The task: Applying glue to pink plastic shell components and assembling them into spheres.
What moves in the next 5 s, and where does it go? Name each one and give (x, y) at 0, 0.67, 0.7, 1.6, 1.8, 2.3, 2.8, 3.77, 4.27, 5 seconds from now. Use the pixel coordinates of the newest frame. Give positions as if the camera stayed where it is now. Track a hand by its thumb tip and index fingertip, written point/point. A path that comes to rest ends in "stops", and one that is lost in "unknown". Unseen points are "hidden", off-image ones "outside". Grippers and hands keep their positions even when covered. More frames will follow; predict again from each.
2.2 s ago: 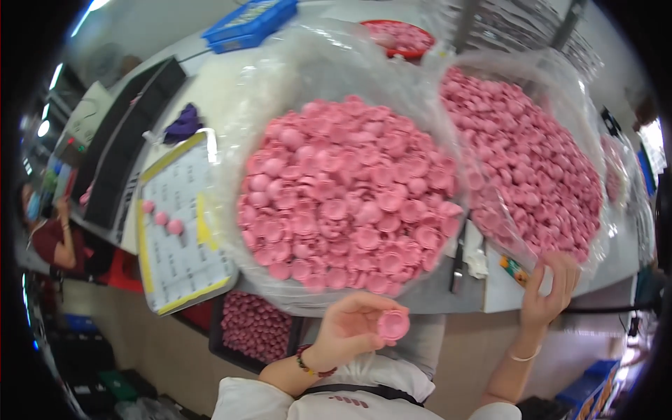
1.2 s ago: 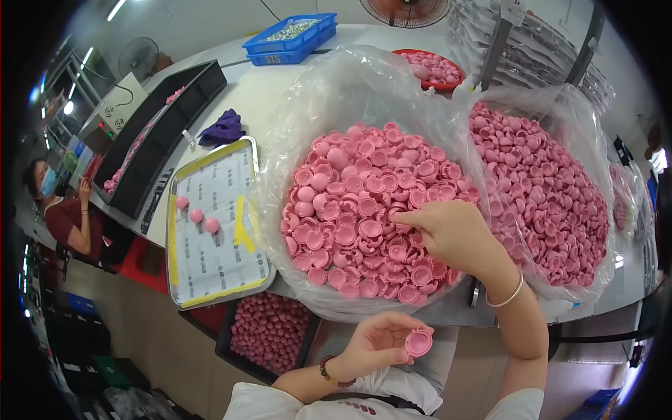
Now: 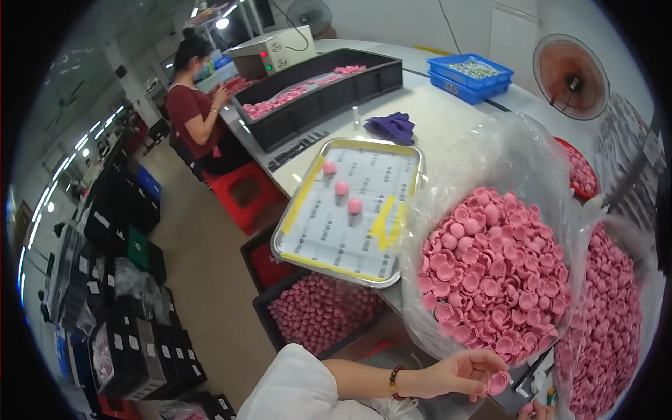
pink plastic half shell: (498, 383) (486, 391) (487, 393) (495, 400) (495, 400) (493, 383) (391, 251) (367, 219) stops
pink plastic half shell: hidden (503, 410) (499, 409) (499, 400) (499, 401) (493, 382) (392, 249) (367, 218) stops
glue bottle with blue tip: outside outside outside outside outside outside outside (529, 401) (499, 369) (504, 363)
left hand: (482, 392)/(503, 369) (479, 400)/(499, 375) (479, 402)/(500, 378) (493, 409)/(515, 386) (493, 413)/(514, 390) (501, 366)/(510, 382) (422, 276)/(421, 252) (501, 388)/(522, 352) (494, 369)/(506, 366) (496, 361)/(516, 361)
right hand: (526, 410)/(536, 408) (507, 409)/(525, 397) (502, 408)/(521, 396) outside outside unknown

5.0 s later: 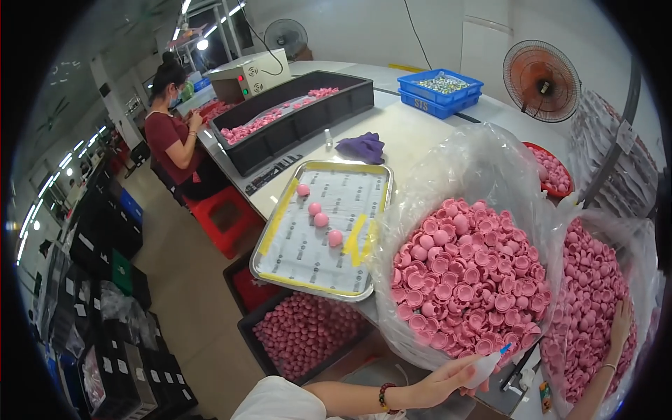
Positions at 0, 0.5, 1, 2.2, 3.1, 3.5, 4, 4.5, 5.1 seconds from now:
glue bottle with blue tip: (483, 369) (486, 375) (486, 378) outside outside outside outside outside outside
pink plastic half shell: hidden hidden hidden (472, 374) (473, 405) (480, 400) (478, 403) (476, 404) (471, 394)
left hand: (473, 367)/(496, 365) (478, 372)/(498, 373) (476, 375)/(498, 375) (471, 370)/(486, 364) (463, 417)/(482, 396) (466, 411)/(483, 385) (462, 416)/(481, 390) (460, 418)/(482, 392) (457, 401)/(477, 379)
right hand: (617, 310)/(625, 300) (618, 322)/(628, 304) (615, 332)/(627, 318) outside/(509, 413) outside/(504, 414) outside outside outside/(510, 416) outside

